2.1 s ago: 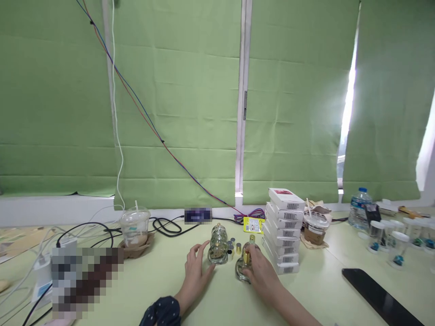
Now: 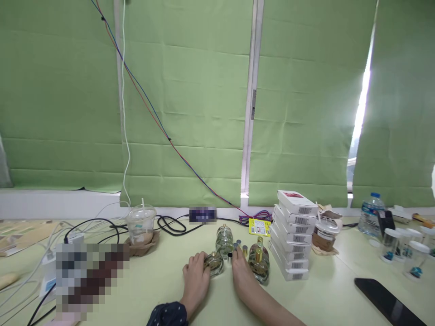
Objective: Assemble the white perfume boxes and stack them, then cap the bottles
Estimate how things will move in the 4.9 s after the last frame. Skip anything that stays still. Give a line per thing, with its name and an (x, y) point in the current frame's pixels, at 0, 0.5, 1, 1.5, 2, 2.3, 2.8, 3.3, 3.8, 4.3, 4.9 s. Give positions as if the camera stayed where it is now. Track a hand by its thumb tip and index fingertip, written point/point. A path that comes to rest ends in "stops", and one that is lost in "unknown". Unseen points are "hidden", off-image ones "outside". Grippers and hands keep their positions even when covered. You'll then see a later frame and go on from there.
round glass perfume bottle with gold sprayer: (213, 264) (214, 264) (216, 268) (216, 270) (223, 280) (224, 288) (232, 300) (231, 303) (231, 300) stops
gold perfume cap: hidden hidden (234, 285) (237, 281) (244, 284) (247, 289) (247, 289) (246, 289) (245, 288) (245, 288) (244, 267)
left hand: (204, 269)/(210, 263) (203, 269)/(210, 263) (207, 274)/(212, 268) (217, 271)/(214, 254) (226, 282)/(223, 257) (228, 292)/(227, 261) (231, 306)/(235, 271) (230, 303)/(238, 282) stops
right hand: (237, 268)/(228, 253) (242, 266)/(230, 257) (232, 281)/(235, 281) (237, 271)/(239, 285) (243, 284)/(243, 289) (247, 271)/(243, 268) (237, 268)/(240, 274) (229, 287)/(231, 277) (229, 280)/(232, 275) (253, 290)/(239, 285) (244, 268)/(242, 265)

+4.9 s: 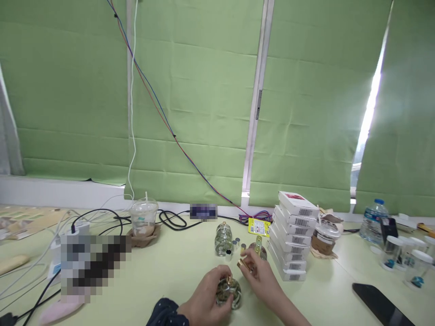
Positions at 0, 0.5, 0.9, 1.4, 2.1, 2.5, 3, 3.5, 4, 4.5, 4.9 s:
round glass perfume bottle with gold sprayer: (228, 293) (229, 295) (230, 295) (230, 296) (243, 287) (246, 274) (247, 270) stops
gold perfume cap: (241, 263) (233, 267) (230, 277) (231, 280) (240, 270) (246, 262) (248, 258) stops
round glass perfume bottle with silver sprayer: (224, 246) (224, 246) (224, 246) (224, 246) (224, 246) (223, 246) (220, 247) (212, 259) (211, 264) (211, 267) (212, 267)
silver perfume cap: (228, 254) (228, 254) (228, 254) (228, 254) (228, 254) (228, 254) (228, 254) (228, 254) (225, 262) (228, 272) (221, 294)
left hand: (226, 296)/(232, 279) (227, 298)/(229, 260) (227, 295)/(234, 273) (228, 296)/(234, 275) (213, 265)/(216, 242) (219, 253)/(223, 238) (216, 256)/(218, 246) (207, 265)/(211, 252) (208, 269)/(211, 256) (208, 272)/(211, 258) (209, 274)/(212, 259)
right hand: (241, 264)/(240, 261) (232, 271)/(237, 263) (230, 282)/(232, 263) (230, 287)/(231, 272) (248, 288)/(234, 266) (256, 277)/(240, 256) (259, 272)/(243, 248) (238, 285)/(224, 266) (230, 292)/(222, 270) (233, 285)/(221, 283) (221, 294)/(220, 288)

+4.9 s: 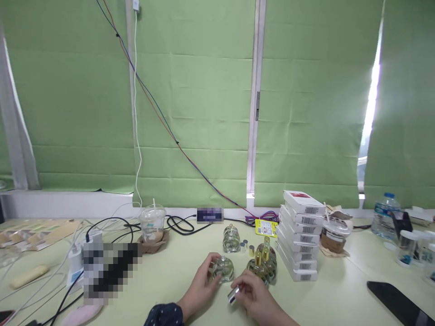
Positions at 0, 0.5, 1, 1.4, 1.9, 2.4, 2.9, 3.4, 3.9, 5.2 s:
round glass perfume bottle with silver sprayer: (222, 269) (226, 272) (226, 275) (227, 282) (227, 286) (233, 297) stops
silver perfume cap: (233, 294) (238, 287) (251, 287) (249, 287) hidden hidden hidden (248, 286) (247, 288) (233, 280)
left hand: (220, 275)/(222, 261) (224, 278)/(225, 264) (223, 280)/(225, 267) (221, 288)/(227, 275) (220, 292)/(227, 272) (229, 303)/(234, 275) (227, 303)/(237, 282) (227, 303)/(235, 283) (226, 304)/(235, 283) (228, 302)/(234, 269)
right hand: (234, 295)/(231, 290) (237, 278)/(240, 290) (249, 285)/(248, 285) (242, 281)/(245, 284) (248, 268)/(249, 269) (236, 279)/(236, 273) (237, 283)/(235, 277) (247, 273)/(240, 271) (255, 297)/(244, 297) (234, 283)/(237, 269)

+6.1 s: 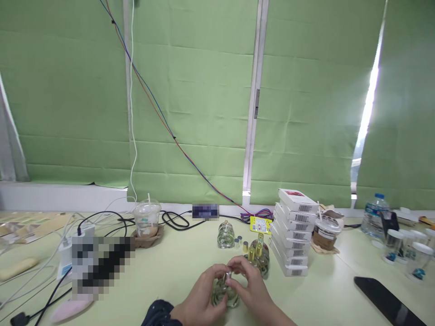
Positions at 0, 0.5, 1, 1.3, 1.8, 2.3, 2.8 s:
round glass perfume bottle with silver sprayer: (225, 292) (225, 293) (225, 293) (225, 293) (227, 292) (237, 278) (244, 270)
silver perfume cap: (226, 277) (226, 278) (227, 279) (227, 279) (228, 278) (240, 266) (248, 259)
left hand: (221, 297)/(230, 272) (222, 297)/(230, 273) (222, 296)/(229, 276) (223, 296)/(229, 277) (216, 269)/(218, 250) (223, 249)/(222, 232) (224, 244)/(223, 230)
right hand: (228, 280)/(228, 269) (229, 280)/(226, 271) (228, 283)/(226, 277) (229, 284)/(226, 277) (235, 299)/(228, 275) (245, 282)/(238, 262) (255, 273)/(244, 255)

